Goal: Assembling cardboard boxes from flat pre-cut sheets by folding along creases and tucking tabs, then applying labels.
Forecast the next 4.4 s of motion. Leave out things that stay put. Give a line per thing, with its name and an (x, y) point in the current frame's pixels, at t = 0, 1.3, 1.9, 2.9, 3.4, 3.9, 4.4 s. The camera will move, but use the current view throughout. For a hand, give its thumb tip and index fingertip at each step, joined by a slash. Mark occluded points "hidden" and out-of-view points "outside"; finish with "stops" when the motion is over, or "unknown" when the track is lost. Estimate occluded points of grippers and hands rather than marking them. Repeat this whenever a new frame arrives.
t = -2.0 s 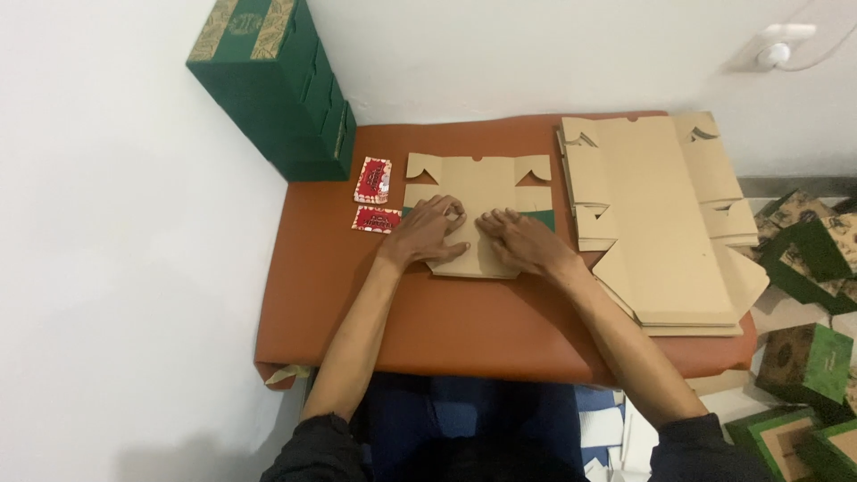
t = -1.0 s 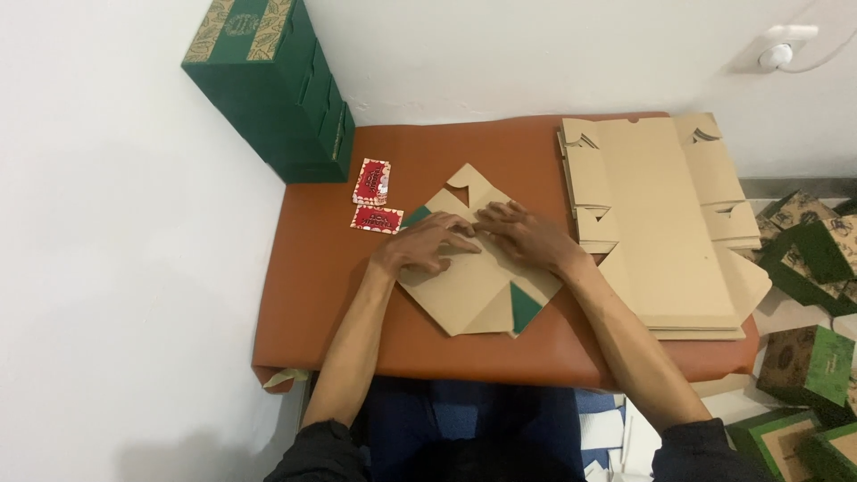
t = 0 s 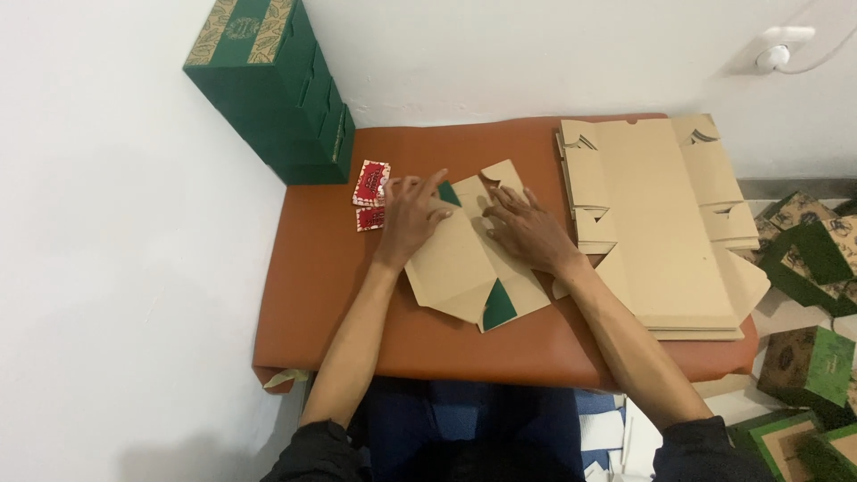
green and brown cardboard box: (479, 248) (472, 219) (473, 213) (475, 205) (474, 201) (470, 190) (470, 189)
left hand: (451, 215)/(448, 170) (411, 186)/(391, 159) (409, 182)/(397, 154) (416, 224)/(422, 203) (460, 276)/(464, 243) (454, 213)/(453, 196) (460, 225)/(462, 201)
right hand: (489, 230)/(486, 214) (500, 224)/(508, 206) (497, 227)/(513, 209) (513, 216)/(516, 202) (487, 277)/(492, 244) (499, 217)/(497, 195) (479, 228)/(480, 200)

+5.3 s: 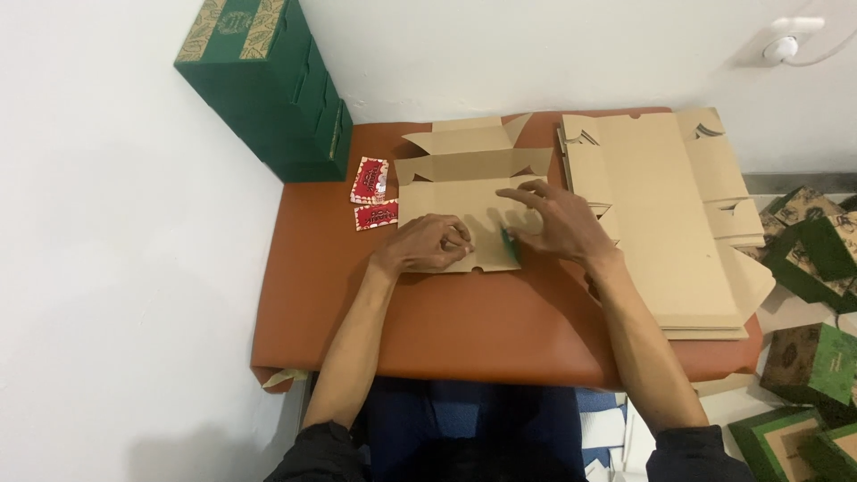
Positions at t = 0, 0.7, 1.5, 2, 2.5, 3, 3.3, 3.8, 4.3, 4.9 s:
left hand: (463, 256)/(470, 254) (412, 210)/(402, 236) (455, 211)/(465, 210) (442, 243)/(461, 210) (443, 245)/(461, 199) (436, 206)/(442, 190) (424, 199)/(420, 189) (448, 212)/(449, 186) (456, 227)/(463, 194) (434, 226)/(431, 204)
right hand: (515, 233)/(505, 196) (495, 253)/(492, 244) (504, 220)/(498, 215) (525, 196)/(528, 169) (520, 205)/(529, 171) (500, 209)/(493, 201) (492, 218)/(489, 210) (489, 223)/(491, 215) (490, 220)/(493, 212) (523, 188)/(544, 156)

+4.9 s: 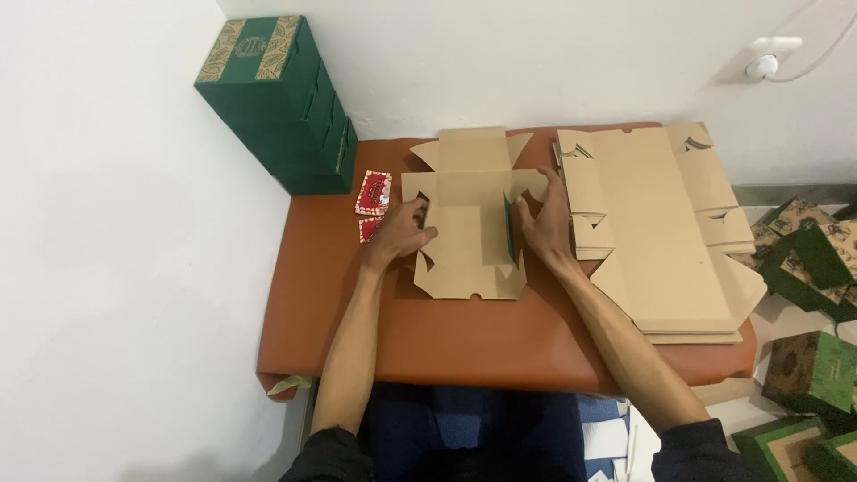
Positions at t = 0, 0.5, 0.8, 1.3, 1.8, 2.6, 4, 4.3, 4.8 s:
green and brown cardboard box: (471, 214) (470, 226) (469, 227) (479, 215) (539, 178) (524, 181) stops
left hand: (433, 235)/(430, 213) (425, 237)/(422, 222) (421, 237)/(418, 222) (416, 215)/(420, 197) (439, 214)/(433, 187) (447, 238)/(452, 235) (475, 221)/(476, 211) (481, 227)/(476, 222) (477, 220)/(474, 213)
right hand: (520, 197)/(540, 166) (526, 190)/(532, 173) (528, 205)/(523, 182) (539, 199)/(535, 165) (565, 192)/(574, 173) (545, 204)/(528, 188) (496, 222)/(488, 205) (495, 224)/(489, 211) (573, 219)/(534, 206)

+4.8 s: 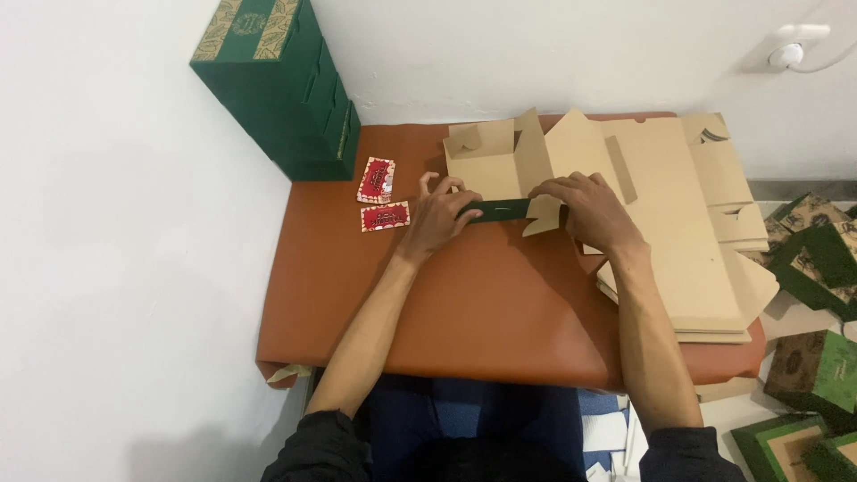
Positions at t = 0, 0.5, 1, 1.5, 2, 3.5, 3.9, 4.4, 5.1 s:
green and brown cardboard box: (525, 169) (519, 167) (514, 165) (515, 168) (517, 168) (480, 182) (478, 179) (467, 167) (471, 164)
left hand: (480, 209)/(477, 202) (478, 211)/(477, 204) (479, 213)/(475, 207) (478, 215)/(478, 208) (477, 216)/(478, 205) (460, 244)/(458, 232) (459, 237)/(457, 230) (478, 203)/(467, 202) (466, 210)/(474, 187)
right hand: (578, 209)/(538, 196) (509, 208)/(511, 203) (502, 213)/(510, 205) (502, 211)/(510, 203) (500, 211)/(499, 194) (494, 242)/(493, 234) (517, 226)/(539, 243) (505, 237)/(501, 197) (513, 195)/(523, 192)

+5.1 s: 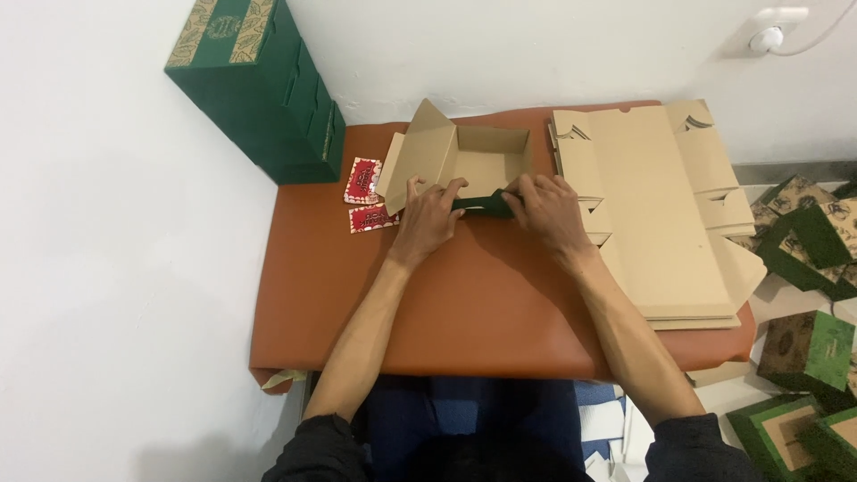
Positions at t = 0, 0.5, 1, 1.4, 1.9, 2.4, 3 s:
left hand: (458, 210)/(465, 186) (431, 207)/(464, 182) (452, 214)/(458, 215) (449, 205)/(449, 200) (458, 201)/(456, 192) stops
right hand: (503, 193)/(513, 190) (491, 203)/(507, 198) (486, 201)/(501, 197) (483, 207)/(498, 198) stops

